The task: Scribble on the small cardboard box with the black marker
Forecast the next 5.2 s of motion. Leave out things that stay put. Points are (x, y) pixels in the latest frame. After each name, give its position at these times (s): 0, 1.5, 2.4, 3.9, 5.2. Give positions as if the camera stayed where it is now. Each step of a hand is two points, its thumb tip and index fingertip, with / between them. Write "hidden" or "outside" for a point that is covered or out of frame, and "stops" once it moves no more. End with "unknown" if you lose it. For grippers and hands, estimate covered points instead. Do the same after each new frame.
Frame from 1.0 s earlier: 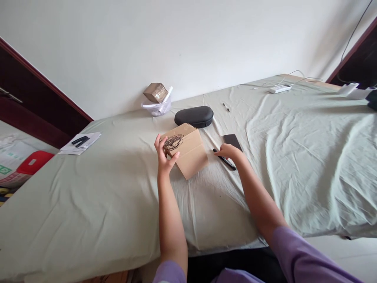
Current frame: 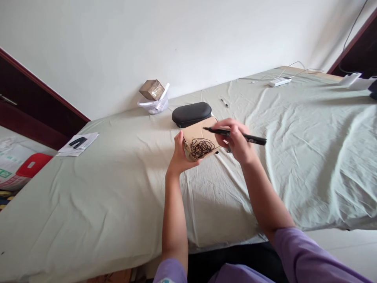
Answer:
small cardboard box with black scribbles: (201, 140) (201, 142) hidden (175, 138) (184, 140)
black marker: (236, 135) (227, 143) (216, 143) (226, 136) (205, 154)
black marker cap: (217, 153) (217, 153) (217, 153) (200, 144) (208, 157)
right hand: (227, 126)/(215, 132) (208, 142)/(211, 147) (211, 149)/(210, 142) (212, 131)/(205, 138) unknown

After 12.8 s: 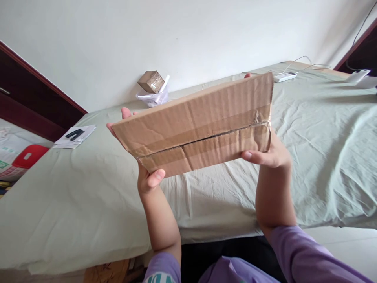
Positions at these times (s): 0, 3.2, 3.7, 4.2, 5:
small cardboard box with black scribbles: (197, 127) (167, 122) (205, 123) (199, 127) (217, 109)
right hand: (240, 163)/(230, 100) (219, 165)/(232, 90) (236, 161)/(293, 57) (224, 165)/(255, 73) (224, 149)/(267, 71)

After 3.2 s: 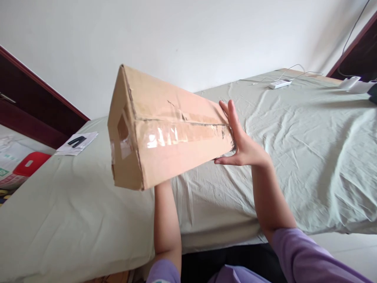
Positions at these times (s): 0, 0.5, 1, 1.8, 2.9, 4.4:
small cardboard box with black scribbles: (168, 132) (204, 133) (198, 136) (214, 120) (206, 151) (186, 144)
right hand: (218, 172)/(229, 101) (235, 168)/(282, 74) (223, 172)/(249, 87) (223, 156)/(260, 84) (224, 174)/(230, 101) (218, 142)/(216, 142)

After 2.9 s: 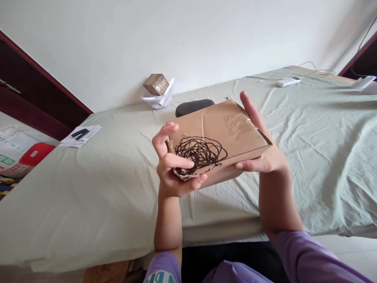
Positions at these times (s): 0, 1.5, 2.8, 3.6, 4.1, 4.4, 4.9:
small cardboard box with black scribbles: (217, 145) (191, 140) (186, 140) (189, 140) (189, 142) (189, 142) (190, 138)
black marker: hidden (221, 139) (250, 116) (186, 117) (187, 117) (195, 117) (211, 116)
black marker cap: hidden (214, 142) (219, 165) (217, 169) stops
left hand: (205, 173)/(189, 168) (186, 149)/(172, 126) (219, 169)/(215, 163) (189, 148)/(166, 125) stops
right hand: (232, 171)/(243, 93) (222, 139)/(220, 139) (232, 115)/(237, 121) (177, 121)/(178, 123) (177, 124)/(181, 126) unknown

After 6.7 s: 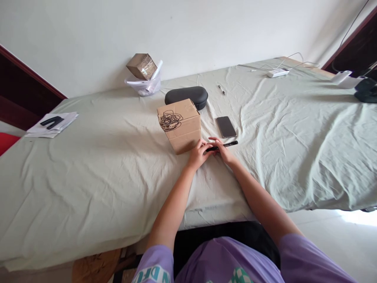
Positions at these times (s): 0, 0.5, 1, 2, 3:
black marker: (224, 145) (226, 145) (223, 144) (209, 138) (209, 138)
left hand: (213, 151)/(212, 147) (216, 153)/(215, 148) (209, 147)/(209, 145) (178, 146)/(158, 128) (186, 147)/(168, 128)
right hand: (215, 140)/(209, 140) (215, 143)/(212, 146) (217, 140)/(215, 138) (220, 134)/(232, 124) (233, 124)/(219, 124)

